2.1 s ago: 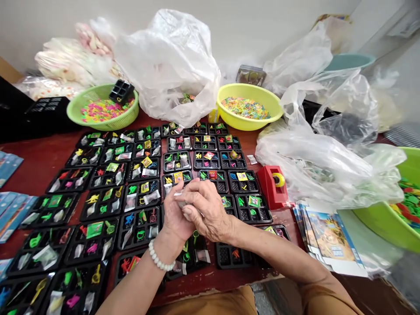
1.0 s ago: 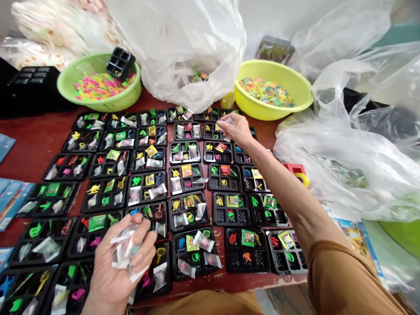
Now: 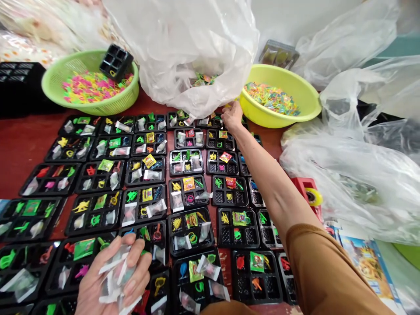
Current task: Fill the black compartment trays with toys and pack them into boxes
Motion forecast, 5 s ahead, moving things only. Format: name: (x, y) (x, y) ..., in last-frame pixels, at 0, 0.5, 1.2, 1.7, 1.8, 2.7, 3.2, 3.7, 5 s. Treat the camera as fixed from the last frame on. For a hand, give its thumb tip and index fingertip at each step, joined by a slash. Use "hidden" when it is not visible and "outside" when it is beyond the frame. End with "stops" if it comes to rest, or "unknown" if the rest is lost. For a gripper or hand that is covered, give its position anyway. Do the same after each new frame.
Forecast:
bunch of small clear sachets: (119, 278) (121, 277) (133, 308) outside outside outside outside outside (179, 292)
small clear sachet: (227, 108) (221, 116) (219, 124) stops
small clear sachet: (208, 268) (208, 268) (209, 267) (204, 257) (203, 257) (206, 266) (201, 265) (204, 257) (215, 145)
left hand: (126, 241)/(122, 245) (129, 243)/(127, 244) (133, 256)/(146, 268) (136, 281)/(141, 300) (139, 282)/(142, 298) (150, 269)/(155, 275) (147, 265)/(153, 274) (150, 275)/(154, 277) (187, 259)/(187, 245)
right hand: (223, 110)/(222, 103) (224, 113)/(221, 107) (214, 271)/(208, 264) (209, 270)/(207, 258) (209, 267)/(207, 256) (204, 269)/(206, 267) (203, 269)/(196, 262) (209, 264)/(210, 257) (191, 248)/(187, 232)

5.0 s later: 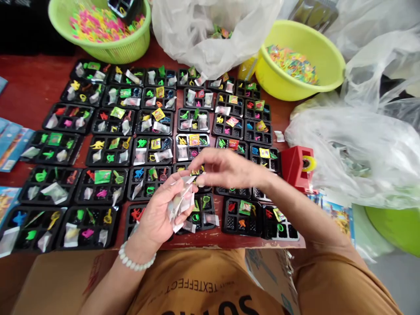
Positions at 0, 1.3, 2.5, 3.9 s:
bunch of small clear sachets: (182, 201) (180, 195) (183, 184) (175, 189)
left hand: (190, 179)/(190, 176) (191, 174)/(194, 169) (190, 173)/(187, 160) (190, 167)/(184, 163)
right hand: (194, 172)/(191, 165) (229, 110)/(229, 104) (227, 105)/(226, 104) (263, 85)/(262, 89)

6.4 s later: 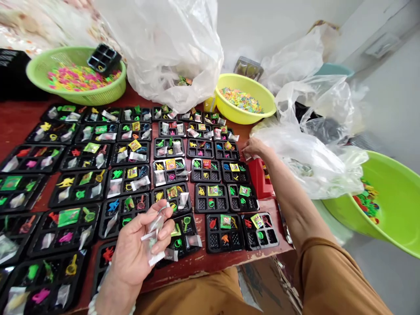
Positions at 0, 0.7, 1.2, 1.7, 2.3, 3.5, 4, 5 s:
bunch of small clear sachets: (155, 234) (167, 225) (171, 210) (169, 215) (177, 228) hidden hidden hidden
small clear sachet: (246, 153) (235, 149) (238, 152) stops
left hand: (158, 216)/(164, 203) (163, 209)/(172, 194) (171, 212)/(168, 191) (162, 208)/(167, 195) (166, 206)/(176, 191) (161, 207)/(174, 193) (152, 220)/(155, 206) (168, 268)/(173, 247)
right hand: (244, 152)/(244, 153) (228, 153)/(226, 152) (169, 237)/(161, 238) (194, 148)/(195, 144) (166, 222)/(164, 218) (169, 220)/(170, 213) (200, 232)/(197, 228) (206, 211)/(199, 211)

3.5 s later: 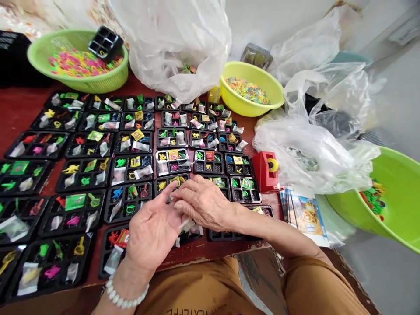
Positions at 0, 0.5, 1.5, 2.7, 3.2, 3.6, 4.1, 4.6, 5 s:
small clear sachet: hidden hidden hidden hidden hidden hidden (219, 165) (202, 166) (202, 166)
small clear sachet: hidden hidden hidden hidden hidden hidden hidden (214, 144) (219, 165)
left hand: (164, 195)/(177, 181) (155, 206)/(158, 193) (170, 253)/(175, 233) (170, 256)/(181, 227) unknown
right hand: (172, 207)/(173, 201) (202, 220)/(199, 216) (208, 200)/(202, 200) (283, 150)/(284, 148) unknown

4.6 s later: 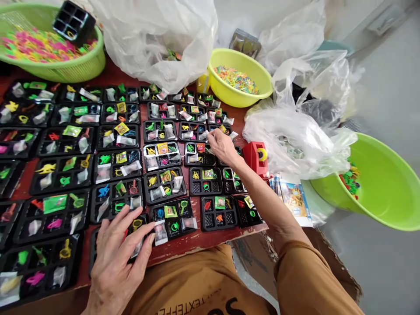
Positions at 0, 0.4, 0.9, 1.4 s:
small clear sachet: (203, 136) (210, 157) stops
right hand: (207, 134)/(206, 138) (211, 146)/(208, 148) (183, 178)/(187, 176) (220, 169)/(215, 169)

